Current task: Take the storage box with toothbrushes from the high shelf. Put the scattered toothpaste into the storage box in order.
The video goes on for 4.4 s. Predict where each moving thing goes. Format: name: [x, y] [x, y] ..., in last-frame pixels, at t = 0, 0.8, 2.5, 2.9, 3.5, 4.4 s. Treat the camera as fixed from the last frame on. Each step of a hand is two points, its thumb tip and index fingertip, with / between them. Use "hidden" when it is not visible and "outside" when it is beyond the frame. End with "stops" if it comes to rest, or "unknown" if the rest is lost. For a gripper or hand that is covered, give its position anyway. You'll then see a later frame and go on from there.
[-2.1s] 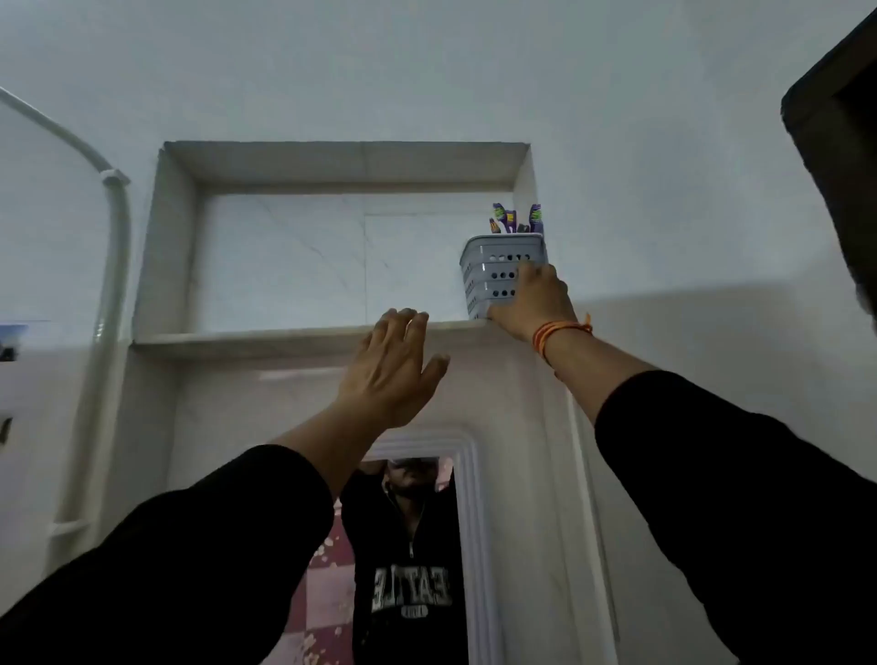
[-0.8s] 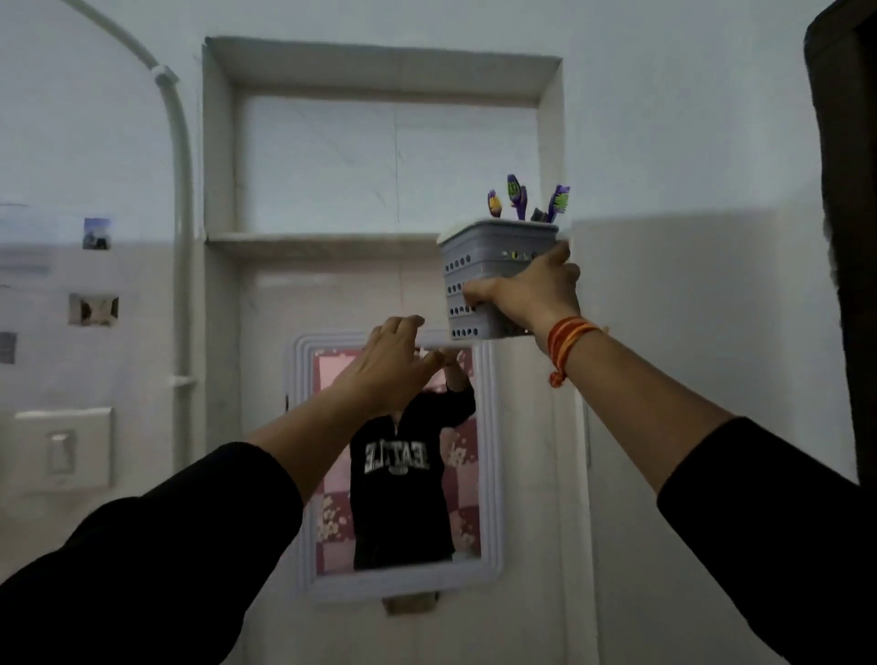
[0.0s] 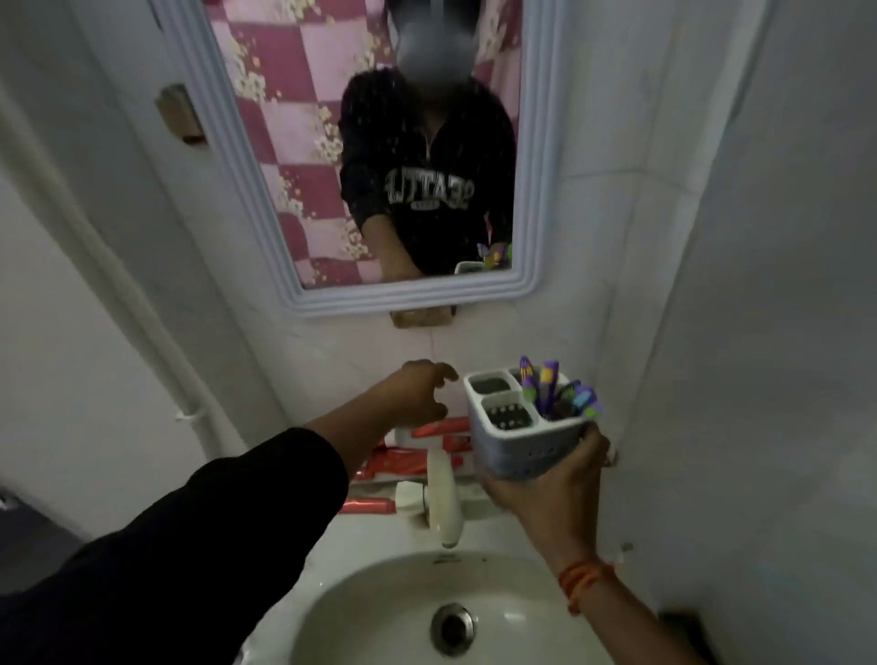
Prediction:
grey toothbrush storage box: [528, 422] [505, 495] [505, 496] [509, 492] stops
small red toothpaste tube: [441, 428] [504, 433] [533, 469] stops
small red toothpaste tube: [458, 443] hidden [523, 413] [516, 462] [519, 475] [519, 475]
large red toothpaste tube: [408, 461] [408, 461] [408, 461] [408, 461] [439, 456] [492, 502]
left hand: [443, 412]/[451, 376] [488, 431]/[481, 419] [528, 414]/[515, 407] [528, 436]/[522, 435] [445, 456]/[441, 444] [515, 468]/[498, 466]
right hand: [470, 477]/[561, 412] [483, 557]/[532, 494] [513, 552]/[527, 494] [496, 540]/[524, 492] [503, 553]/[528, 487] [502, 556]/[520, 499]

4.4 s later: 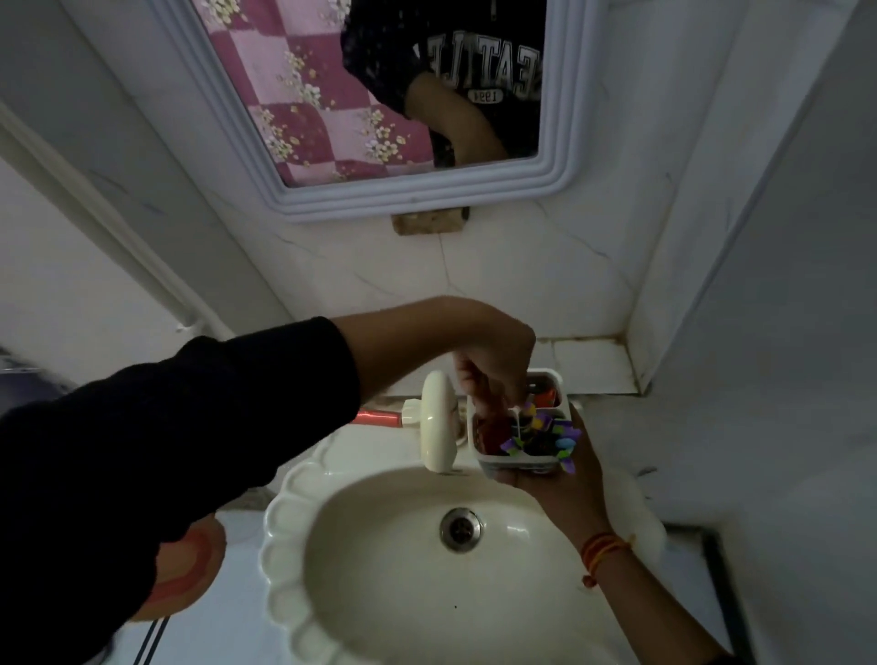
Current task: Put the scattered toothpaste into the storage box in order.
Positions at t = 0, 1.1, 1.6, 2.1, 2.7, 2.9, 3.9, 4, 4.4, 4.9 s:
slim red toothpaste tube: [377, 417] [397, 383] [481, 416] [479, 434] stops
small red toothpaste tube: [344, 382] [344, 382] [359, 385] [376, 388] [421, 370] [463, 366] [481, 398] stops
red toothpaste tube with white cap: [370, 352] [370, 352] [370, 352] [370, 352] [370, 352] [370, 352] [388, 358] [397, 351] [457, 344] [490, 378]
left hand: [519, 400]/[499, 397] [397, 393]/[393, 386] [489, 413]/[484, 391] [383, 370]/[391, 354] [416, 367]/[415, 350] [461, 369]/[455, 356] [389, 363]/[391, 349] [400, 365]/[401, 341] [482, 354]/[479, 336] [500, 348]/[498, 341]

